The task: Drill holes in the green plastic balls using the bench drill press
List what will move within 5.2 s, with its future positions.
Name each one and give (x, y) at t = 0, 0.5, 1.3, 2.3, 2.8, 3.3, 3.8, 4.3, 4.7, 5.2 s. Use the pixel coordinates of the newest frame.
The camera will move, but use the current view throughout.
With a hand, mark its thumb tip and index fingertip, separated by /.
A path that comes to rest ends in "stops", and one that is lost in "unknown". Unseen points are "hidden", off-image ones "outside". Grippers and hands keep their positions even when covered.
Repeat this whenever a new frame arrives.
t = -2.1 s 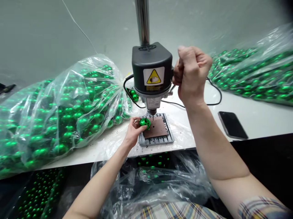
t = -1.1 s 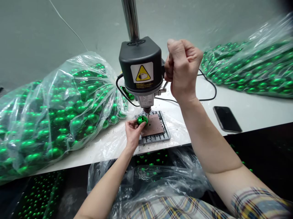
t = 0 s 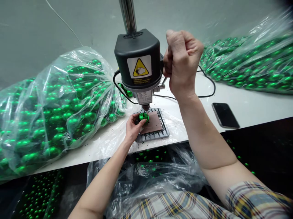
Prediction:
shiny green plastic ball: (144, 117) (149, 120) (149, 120) (145, 135) hidden hidden hidden hidden hidden hidden
shiny green plastic ball: hidden hidden hidden hidden hidden hidden (131, 117) (145, 119) (148, 119) (149, 120)
metal drill press feed lever: (165, 79) (165, 80) (165, 89) (163, 81) (161, 78) (161, 77) (162, 79) (165, 79) (165, 80) (165, 88)
left hand: (146, 119)/(140, 114) (153, 123)/(146, 116) (153, 123)/(146, 116) (151, 142)/(145, 133) unknown
right hand: (169, 9)/(177, 55) (179, 1)/(178, 55) (175, 81)/(184, 100) (167, 34)/(174, 65) (167, 42)/(173, 69) (168, 40)/(174, 68) (167, 33)/(176, 66) (180, 17)/(178, 62) (182, 17)/(178, 63) (176, 76)/(183, 99)

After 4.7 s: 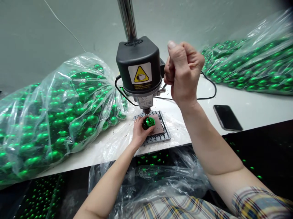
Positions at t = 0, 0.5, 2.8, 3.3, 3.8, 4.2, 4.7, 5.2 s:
shiny green plastic ball: hidden hidden hidden (123, 115) (145, 121) (148, 120) (150, 122) (150, 122)
metal drill press feed lever: (166, 85) (166, 93) (161, 78) (162, 83) (166, 84) (166, 84) (166, 84) (165, 92)
right hand: (180, 28)/(178, 68) (176, 81)/(183, 103) (167, 47)/(172, 73) (167, 45)/(173, 71) (176, 26)/(177, 67) (173, 28)/(177, 67) (172, 31)/(177, 67) (176, 79)/(182, 101)

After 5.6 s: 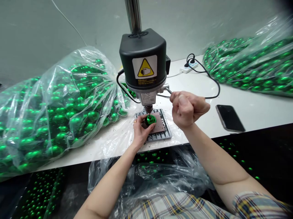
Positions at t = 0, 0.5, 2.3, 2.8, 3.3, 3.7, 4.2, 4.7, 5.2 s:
shiny green plastic ball: hidden hidden (130, 88) (121, 115) (142, 119) (148, 117) (151, 121) stops
metal drill press feed lever: (170, 92) (170, 81) (167, 70) (170, 74) (170, 78) (170, 78) (170, 79) (170, 87) (170, 90)
left hand: (154, 123)/(148, 116) (154, 124)/(148, 118) (130, 84)/(127, 82) (118, 113)/(120, 113) (145, 120)/(138, 116) (151, 119)/(144, 115) (153, 126)/(149, 117) stops
right hand: (178, 100)/(185, 113) (174, 29)/(182, 63) (170, 31)/(175, 56) (173, 36)/(176, 56) outside/(178, 51) (173, 1)/(180, 50) (173, 6)/(178, 49) (180, 49)/(185, 83) (182, 79)/(189, 101)

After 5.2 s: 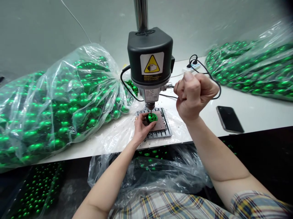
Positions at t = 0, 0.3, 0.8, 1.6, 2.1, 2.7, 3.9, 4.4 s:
shiny green plastic ball: hidden hidden hidden hidden (125, 90) (133, 116) (146, 115) (150, 117)
metal drill press feed lever: (174, 87) (173, 90) (173, 90) (171, 76) (171, 76) (172, 78) (175, 78) (175, 78)
left hand: (155, 122)/(149, 115) (156, 122)/(149, 115) (155, 122)/(149, 115) (132, 97)/(135, 96) (132, 91)/(127, 86) (133, 118)/(130, 110) (149, 118)/(142, 110) (154, 122)/(148, 114)
right hand: (186, 76)/(191, 98) (184, 91)/(189, 108) (182, 96)/(187, 111) (178, 38)/(185, 66) (180, 36)/(184, 64) (182, 28)/(184, 63) (195, 15)/(188, 59) (186, 18)/(191, 60)

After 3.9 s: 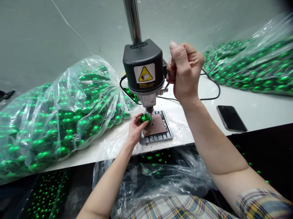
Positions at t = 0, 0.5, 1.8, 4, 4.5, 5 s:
shiny green plastic ball: (146, 119) (150, 120) (152, 121) hidden hidden hidden
shiny green plastic ball: hidden hidden hidden (123, 100) (136, 122) (148, 120)
metal drill press feed lever: (168, 84) (168, 84) (168, 92) (166, 83) (166, 84) (168, 83)
left hand: (149, 121)/(143, 114) (154, 125)/(148, 118) (157, 125)/(151, 118) (128, 103)/(123, 98) (139, 118)/(136, 115) (152, 123)/(146, 115)
right hand: (178, 32)/(179, 66) (171, 35)/(181, 67) (177, 85)/(185, 102) (170, 46)/(176, 72) (176, 33)/(178, 70) (183, 27)/(178, 67)

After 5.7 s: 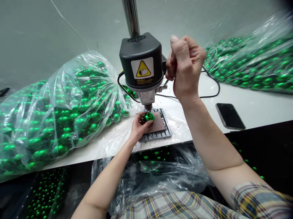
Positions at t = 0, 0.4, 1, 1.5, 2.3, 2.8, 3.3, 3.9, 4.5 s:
shiny green plastic ball: (149, 117) (152, 119) (151, 119) (151, 119) (148, 135) hidden hidden hidden hidden
shiny green plastic ball: hidden hidden hidden hidden hidden hidden hidden (134, 119) (150, 119)
metal drill press feed lever: (168, 81) (167, 81) (167, 89) (167, 92) (167, 77) (164, 77) (164, 74) (165, 77) (167, 78)
left hand: (153, 121)/(147, 113) (155, 123)/(149, 116) (156, 123)/(149, 116) (156, 123)/(149, 116) (154, 142)/(148, 133) (127, 99)/(128, 97) unknown
right hand: (185, 15)/(181, 62) (177, 23)/(181, 63) (175, 80)/(185, 100) (173, 101)/(182, 113) (165, 15)/(173, 54) (162, 34)/(173, 58) (165, 34)/(171, 58) (168, 11)/(174, 55) (174, 1)/(175, 52)

